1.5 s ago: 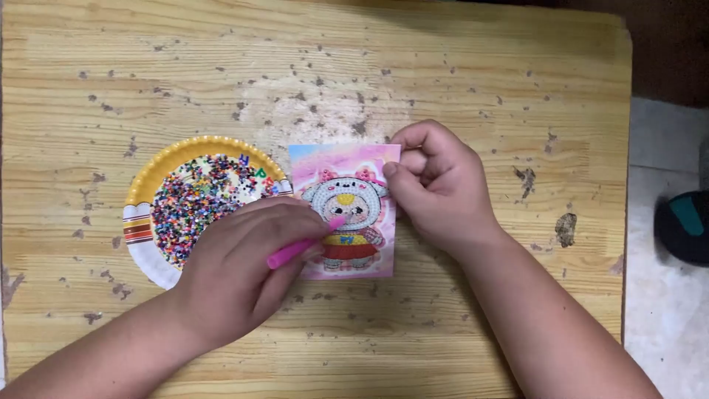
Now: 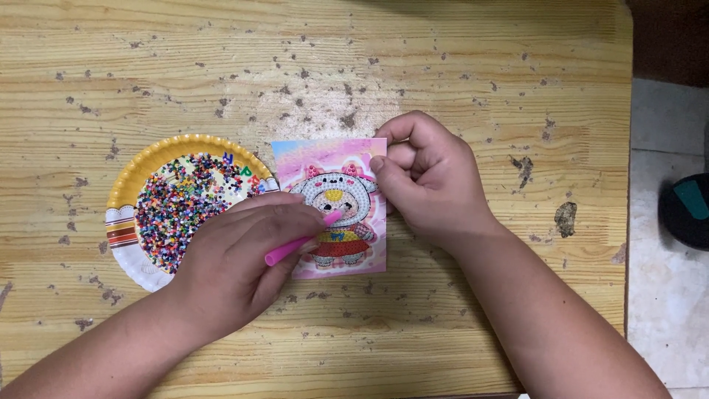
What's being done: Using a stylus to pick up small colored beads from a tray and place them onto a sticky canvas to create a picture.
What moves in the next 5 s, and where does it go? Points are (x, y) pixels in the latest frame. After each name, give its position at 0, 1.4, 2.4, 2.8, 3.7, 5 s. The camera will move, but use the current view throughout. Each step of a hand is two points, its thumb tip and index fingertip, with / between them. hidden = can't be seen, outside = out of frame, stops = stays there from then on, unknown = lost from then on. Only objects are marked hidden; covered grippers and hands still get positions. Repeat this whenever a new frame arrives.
pink stylus pen: (300, 241) (302, 248) (262, 241) (289, 239) (189, 194) (246, 253)
left hand: (307, 245)/(321, 228) (307, 254)/(320, 237) (279, 249)/(282, 229) (300, 246)/(311, 224) (212, 201)/(208, 210) (246, 264)/(217, 272)
right hand: (375, 160)/(377, 150) (376, 161)/(378, 149) (376, 159)/(380, 150) (376, 161)/(379, 150) (381, 160)/(385, 153) (386, 158)/(391, 150)

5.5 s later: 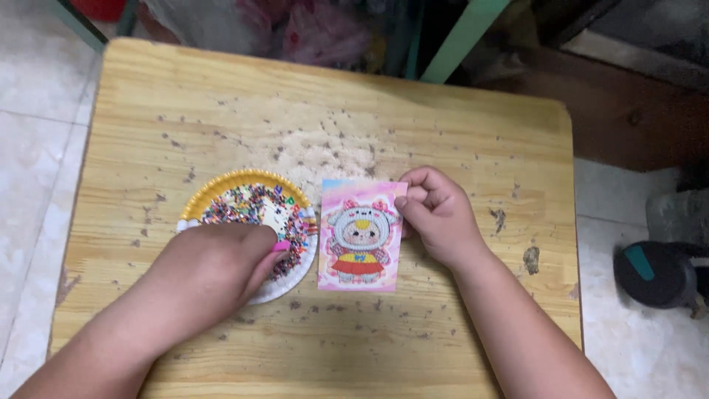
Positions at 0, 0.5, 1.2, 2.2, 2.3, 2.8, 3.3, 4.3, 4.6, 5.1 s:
pink stylus pen: (280, 247) (276, 242) (258, 223) (268, 240) (273, 244) (271, 268) (264, 247) (218, 180) (236, 188) (250, 197)
left hand: (281, 254)/(256, 261) (240, 248)/(282, 241) (264, 229)/(269, 214) (237, 248)/(273, 197) (235, 243)/(279, 202) (249, 251)/(254, 249) (230, 255)/(259, 234) (247, 194)/(255, 188) (257, 205)/(263, 215) (268, 217)/(265, 222)

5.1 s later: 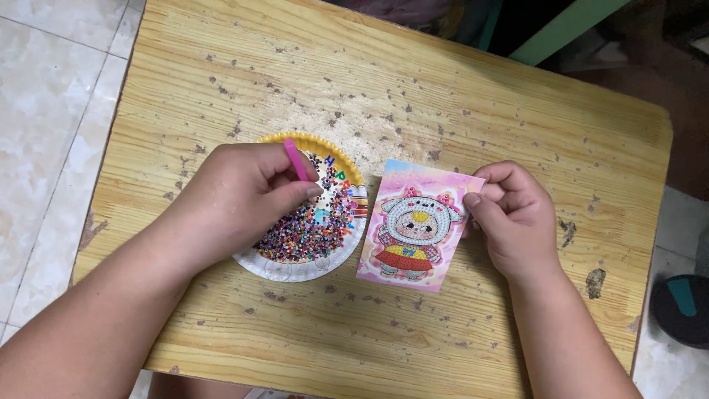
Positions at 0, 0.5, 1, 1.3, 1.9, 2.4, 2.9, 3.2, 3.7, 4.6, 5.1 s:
pink stylus pen: (298, 165) (295, 156) (359, 263) (364, 270) (368, 268) (368, 266) (368, 266) (369, 264) (313, 207) (295, 166) (309, 216)
pink cartoon picture canvas: (419, 227) (416, 228) (406, 261) (401, 256) stops
left hand: (315, 191)/(310, 196) (318, 187)/(320, 177) (382, 269)/(394, 251) (388, 272)/(402, 256) (395, 269)/(405, 251) (393, 265)/(404, 248) (394, 266)/(403, 249) (394, 264)/(403, 247) (325, 214)/(328, 240) (314, 179)/(303, 196) (331, 222)/(302, 250)
right hand: (468, 196)/(475, 187) (465, 197)/(472, 186) (434, 218)/(433, 201) (438, 221)/(446, 208) (439, 220)/(444, 206) (438, 220)/(442, 208) (437, 220)/(441, 208) (435, 220)/(440, 207) (438, 221)/(444, 209) (445, 222)/(450, 207) (446, 222)/(450, 208)

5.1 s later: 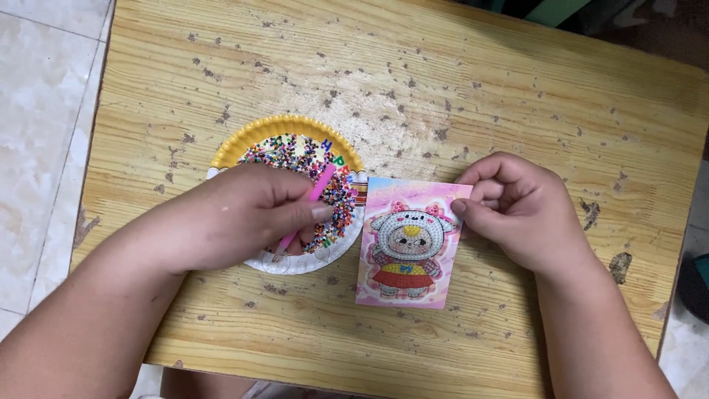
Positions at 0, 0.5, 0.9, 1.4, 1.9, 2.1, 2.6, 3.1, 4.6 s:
pink stylus pen: (307, 206) (268, 135) (296, 142) (298, 149) (298, 148) (297, 147) (302, 151) (299, 161) (370, 247)
left hand: (331, 211)/(301, 242) (289, 128)/(293, 159) (316, 157)/(317, 164) (322, 160)/(320, 162) (322, 160)/(317, 162) (322, 161)/(317, 165) (325, 163)/(322, 167) (329, 177)/(329, 170) (392, 251)/(399, 234)

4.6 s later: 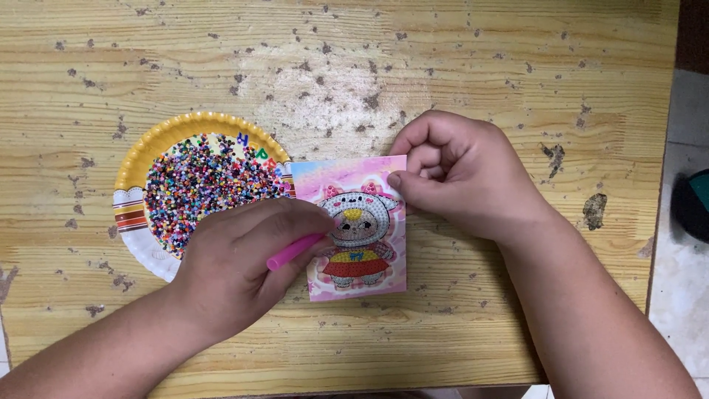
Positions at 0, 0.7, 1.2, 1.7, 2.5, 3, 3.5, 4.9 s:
pink stylus pen: (299, 247) (295, 246) (299, 246) (274, 248) (185, 160) (184, 161) (215, 182) (303, 254)
left hand: (325, 247)/(330, 226) (319, 245)/(325, 224) (323, 247)/(329, 226) (306, 250)/(316, 228) (219, 181)/(213, 175) (224, 181)/(218, 178) (241, 206)/(233, 202) (337, 251)/(340, 230)

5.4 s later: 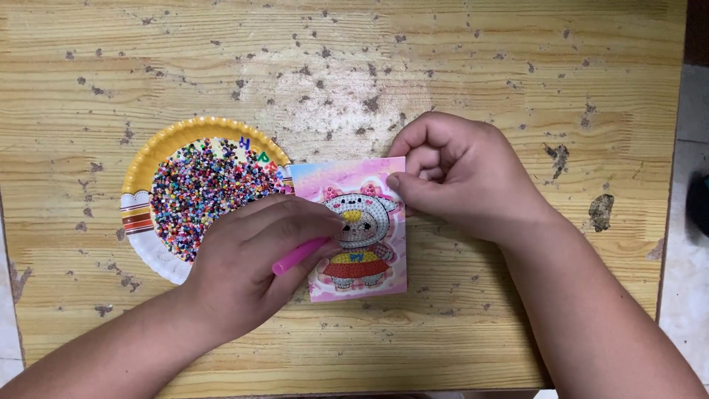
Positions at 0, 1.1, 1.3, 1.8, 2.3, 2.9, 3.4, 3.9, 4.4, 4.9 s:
pink stylus pen: (304, 253) (148, 171) (142, 135) (215, 170) (207, 153) (204, 154) (202, 158) (205, 160) (279, 269) (295, 266)
left hand: (335, 251)/(341, 229) (196, 171)/(203, 168) (170, 141)/(188, 152) (235, 177)/(250, 191) (236, 171)/(238, 163) (237, 172)/(238, 165) (235, 175)/(236, 170) (237, 176)/(239, 169) (308, 259)/(327, 239) (328, 256)/(340, 233)
right hand: (390, 182)/(391, 166) (391, 182)/(395, 164) (395, 183)/(396, 166) (401, 181)/(402, 165) (402, 183)/(406, 165) (402, 183)/(404, 165) (402, 182)/(403, 166) (399, 182)/(402, 166) (392, 185)/(395, 166) (389, 183)/(390, 166)

